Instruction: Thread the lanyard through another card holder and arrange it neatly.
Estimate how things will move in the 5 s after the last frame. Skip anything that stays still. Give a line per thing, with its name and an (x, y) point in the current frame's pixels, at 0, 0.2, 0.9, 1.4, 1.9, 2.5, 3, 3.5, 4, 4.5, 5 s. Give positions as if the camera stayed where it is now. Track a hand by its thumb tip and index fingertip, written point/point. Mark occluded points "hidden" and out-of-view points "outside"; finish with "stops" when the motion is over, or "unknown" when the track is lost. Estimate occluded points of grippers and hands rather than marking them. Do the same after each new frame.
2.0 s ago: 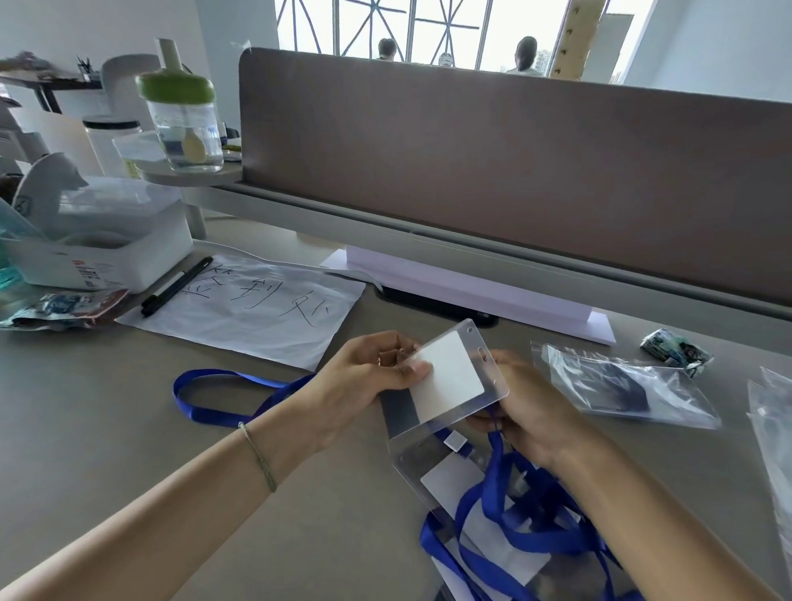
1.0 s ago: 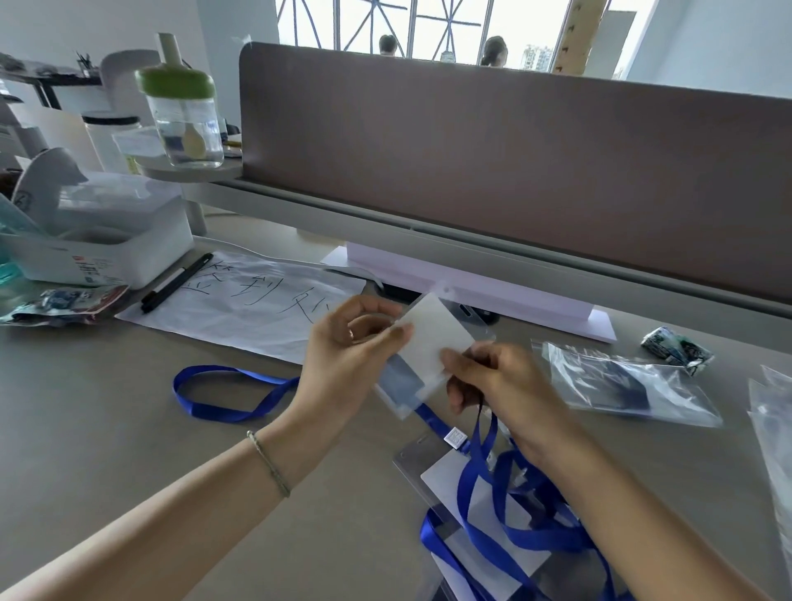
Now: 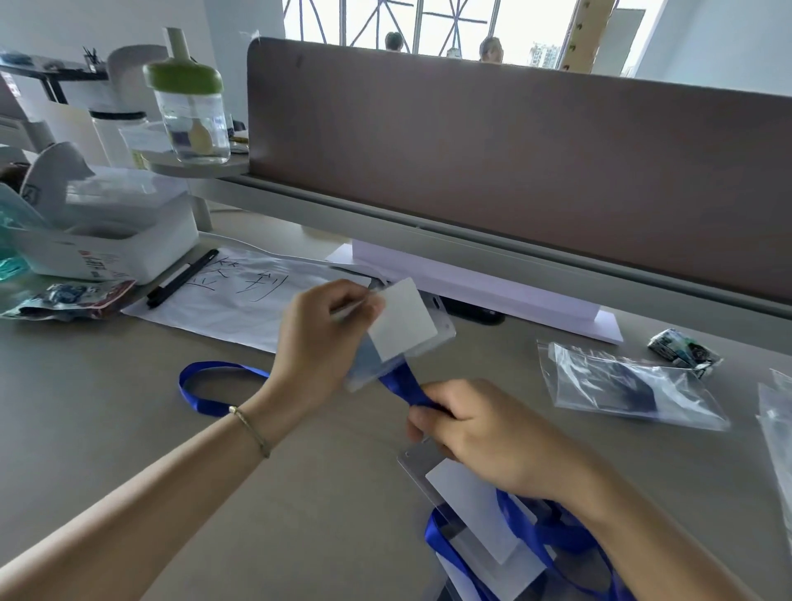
clear card holder with white and grey card: (398, 330) (412, 356) (472, 418) (403, 324) (412, 364) (463, 427) (451, 329) (385, 293) (385, 311) (409, 333) (406, 328)
blue lanyard with black buckle: (501, 477) (517, 481) (532, 445) (465, 431) (479, 416) (495, 423) (481, 367) (424, 308) (435, 305) (436, 354) (437, 336)
left hand: (378, 298)/(379, 309) (412, 332)/(407, 334) (461, 370)/(469, 382) (374, 294)/(383, 309) (406, 328)/(406, 336) (462, 358)/(451, 394) (432, 310)/(423, 325) (370, 268)/(373, 277) (375, 289)/(383, 291) (404, 306)/(422, 320) (409, 314)/(426, 311)
right hand: (412, 409)/(422, 441) (429, 386)/(451, 419) (482, 323)/(499, 373) (430, 385)/(450, 421) (443, 379)/(476, 416) (474, 334)/(500, 373) (456, 357)/(475, 383) (494, 310)/(461, 334) (563, 300)/(578, 337) (469, 369)/(448, 355) (450, 379)/(432, 357)

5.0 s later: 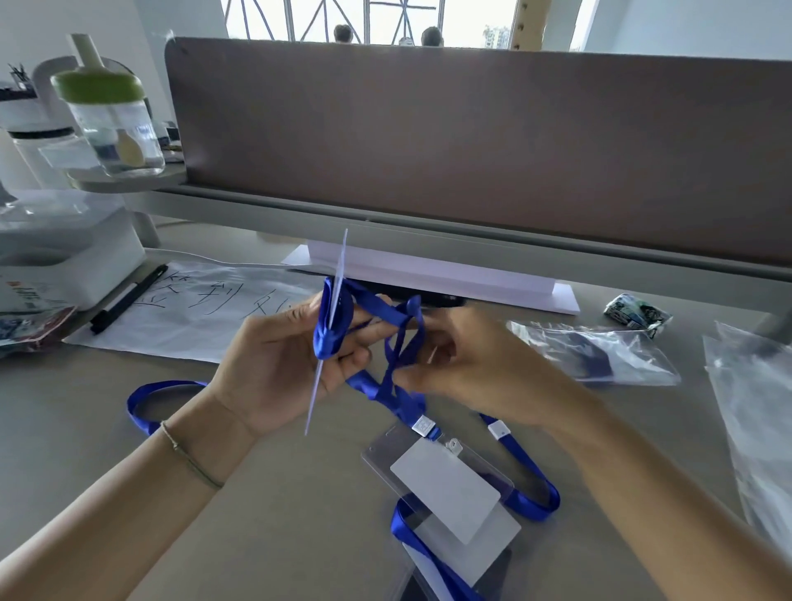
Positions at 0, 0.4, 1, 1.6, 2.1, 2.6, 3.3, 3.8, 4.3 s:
clear card holder with white and grey card: (330, 325) (320, 317) (303, 305) (319, 322) (336, 331) (381, 368) (335, 468) stops
blue lanyard with black buckle: (377, 328) (382, 326) (407, 333) (378, 338) (404, 351) (434, 368) (393, 393) (375, 382) (393, 387)
left hand: (338, 310)/(360, 305) (332, 317)/(353, 302) (311, 291)/(323, 287) (335, 313)/(346, 310) (346, 316)/(363, 313) (383, 345)/(404, 347) (382, 406)/(402, 397) (386, 360)/(383, 369) (385, 386)/(386, 387)
right hand: (399, 370)/(379, 350) (416, 349)/(403, 351) (522, 375)/(540, 379) (399, 395)/(383, 326) (444, 378)/(461, 415) (426, 356)/(423, 354) (411, 375)/(413, 377) (401, 339)/(410, 368) (409, 366)/(400, 373)

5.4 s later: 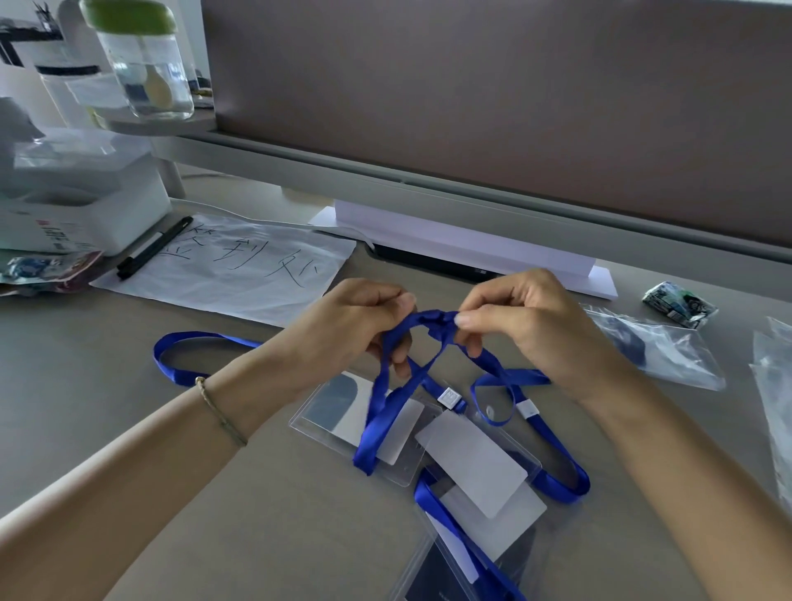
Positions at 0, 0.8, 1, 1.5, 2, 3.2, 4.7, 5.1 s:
clear card holder with white and grey card: (364, 427) (350, 355) (361, 358) (528, 347) stops
blue lanyard with black buckle: (431, 335) (461, 309) (485, 296) (575, 315) (557, 374) (428, 318) (435, 366) (407, 371)
blue lanyard with white buckle: hidden (418, 327) (429, 302) (428, 321) (363, 328) (616, 358) (751, 365) (751, 365)
blue lanyard with white buckle and clear clip: (210, 353) (210, 353) (210, 353) (210, 353) (210, 353) (383, 350) (325, 337) (325, 337)
clear card holder with white card: (469, 462) (469, 462) (469, 462) (469, 462) (469, 462) (440, 494) stops
left hand: (409, 299)/(395, 338) (396, 282)/(368, 323) (401, 301)/(367, 346) (267, 319)/(256, 328) (556, 369)/(547, 360) (330, 255)/(366, 268) (488, 263)/(484, 289) (499, 292)/(489, 326)
right hand: (459, 318)/(459, 343) (497, 269)/(488, 271) (541, 257)/(532, 260) (611, 238)/(592, 241) (524, 271)/(487, 254) (721, 341)/(737, 345) (537, 282)/(541, 322) (508, 302)/(508, 325)

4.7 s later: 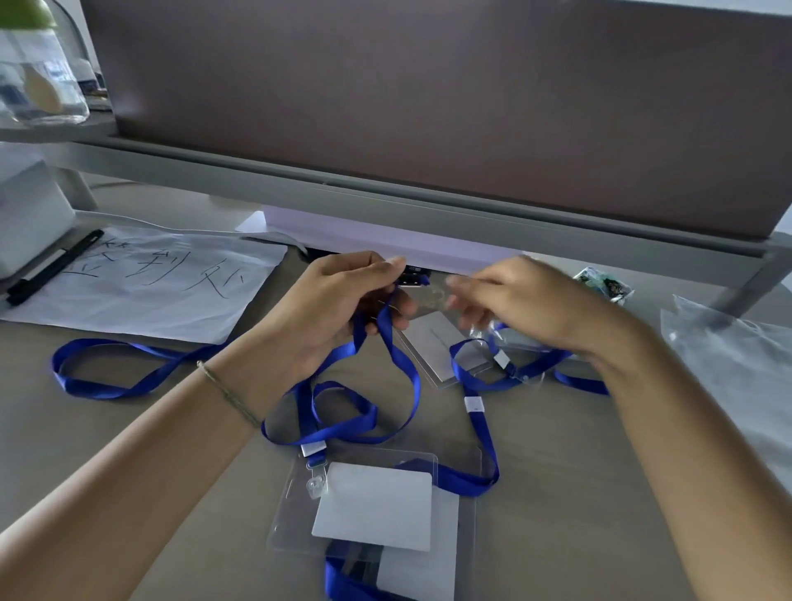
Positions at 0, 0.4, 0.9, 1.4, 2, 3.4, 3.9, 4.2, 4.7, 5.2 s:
clear card holder with white and grey card: (443, 344) (443, 344) (443, 344) (443, 344) (411, 332) (381, 234) (361, 391) (367, 341) (325, 221) (339, 393)
blue lanyard with black buckle: (353, 372) (322, 381) (374, 375) (469, 384) (448, 375) (380, 335) (413, 337) (440, 302) (353, 284) (335, 371)
left hand: (399, 263)/(399, 290) (410, 292)/(401, 327) (422, 294)/(421, 303) (447, 313)/(393, 325) (396, 310)/(411, 296) (336, 237)/(356, 217) (370, 317)/(363, 326) (364, 272)/(370, 293) (282, 194)/(294, 200) (368, 325)/(346, 328)
right hand: (450, 279)/(460, 317) (423, 301)/(424, 325) (417, 286)/(413, 300) (463, 313)/(465, 330) (450, 282)/(445, 298) (379, 339)/(403, 375) (425, 304)/(457, 336) (421, 265)/(435, 304) (359, 318)/(384, 360) (392, 357)/(424, 381)

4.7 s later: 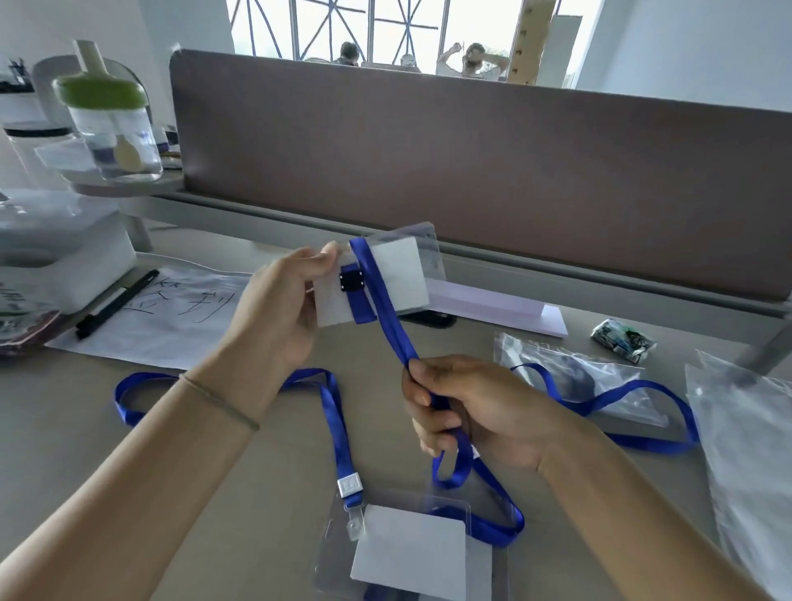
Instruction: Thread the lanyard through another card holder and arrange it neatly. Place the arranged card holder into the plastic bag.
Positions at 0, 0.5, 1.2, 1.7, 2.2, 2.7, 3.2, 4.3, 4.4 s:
clear card holder with white and grey card: (375, 279) (389, 437) (417, 311) (436, 293) (526, 336) outside outside outside outside
blue lanyard with black buckle: (396, 335) (380, 416) (410, 313) (427, 298) (527, 336) outside outside outside outside
clear zip plastic bag: (746, 459) (746, 459) (746, 459) (746, 459) (746, 459) (746, 459) (746, 459) outside outside
left hand: (335, 252)/(346, 257) (412, 374)/(394, 377) (383, 278)/(385, 300) (385, 300)/(398, 302) (432, 348)/(450, 361) (643, 463)/(663, 482) outside outside outside
right hand: (401, 366)/(426, 407) (430, 404)/(462, 429) (409, 345)/(417, 389) (446, 313)/(432, 331) (551, 336)/(546, 381) outside outside outside outside

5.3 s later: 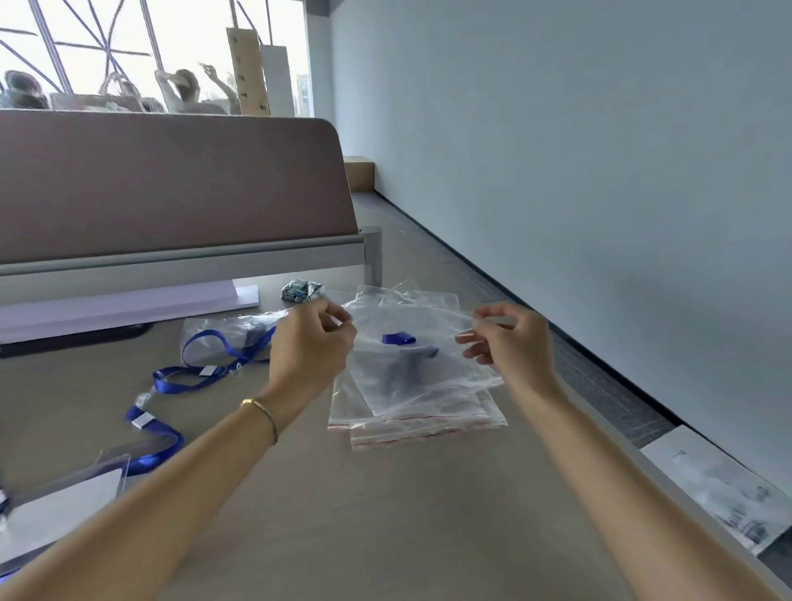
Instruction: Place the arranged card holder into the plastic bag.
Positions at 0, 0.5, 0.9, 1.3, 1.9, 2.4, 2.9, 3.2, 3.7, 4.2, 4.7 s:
clear card holder with white and grey card: (402, 340) (393, 358) (406, 447) (389, 448) (393, 477) (393, 477) (396, 469) (399, 472) (408, 475) (416, 477) (410, 469)
blue lanyard with black buckle: (398, 338) (394, 359) (406, 447) (389, 448) (395, 479) (395, 479) (396, 471) (398, 472) (408, 475) (414, 478) (408, 470)
clear zip plastic bag: (411, 353) (398, 280) (401, 339) (391, 390) (385, 405) (385, 405) (391, 414) (391, 418) (400, 421) (406, 419) (397, 412)
left hand: (347, 327)/(353, 324) (312, 176)/(317, 163) (313, 176)/(314, 181) (351, 298)/(366, 282) (390, 419)/(391, 423) (361, 420)/(363, 408) (375, 385)/(380, 383) (376, 363)/(388, 344) (348, 342)/(348, 338) (326, 325)/(334, 324) (333, 315)/(337, 294)
right hand: (480, 324)/(474, 320) (513, 186)/(505, 178) (506, 192)/(487, 199) (444, 309)/(433, 311) (410, 430)/(409, 436) (403, 434)/(409, 394) (396, 391)/(396, 375) (385, 366)/(391, 343) (391, 363)/(398, 334) (396, 338)/(395, 305) (351, 314)/(346, 319)

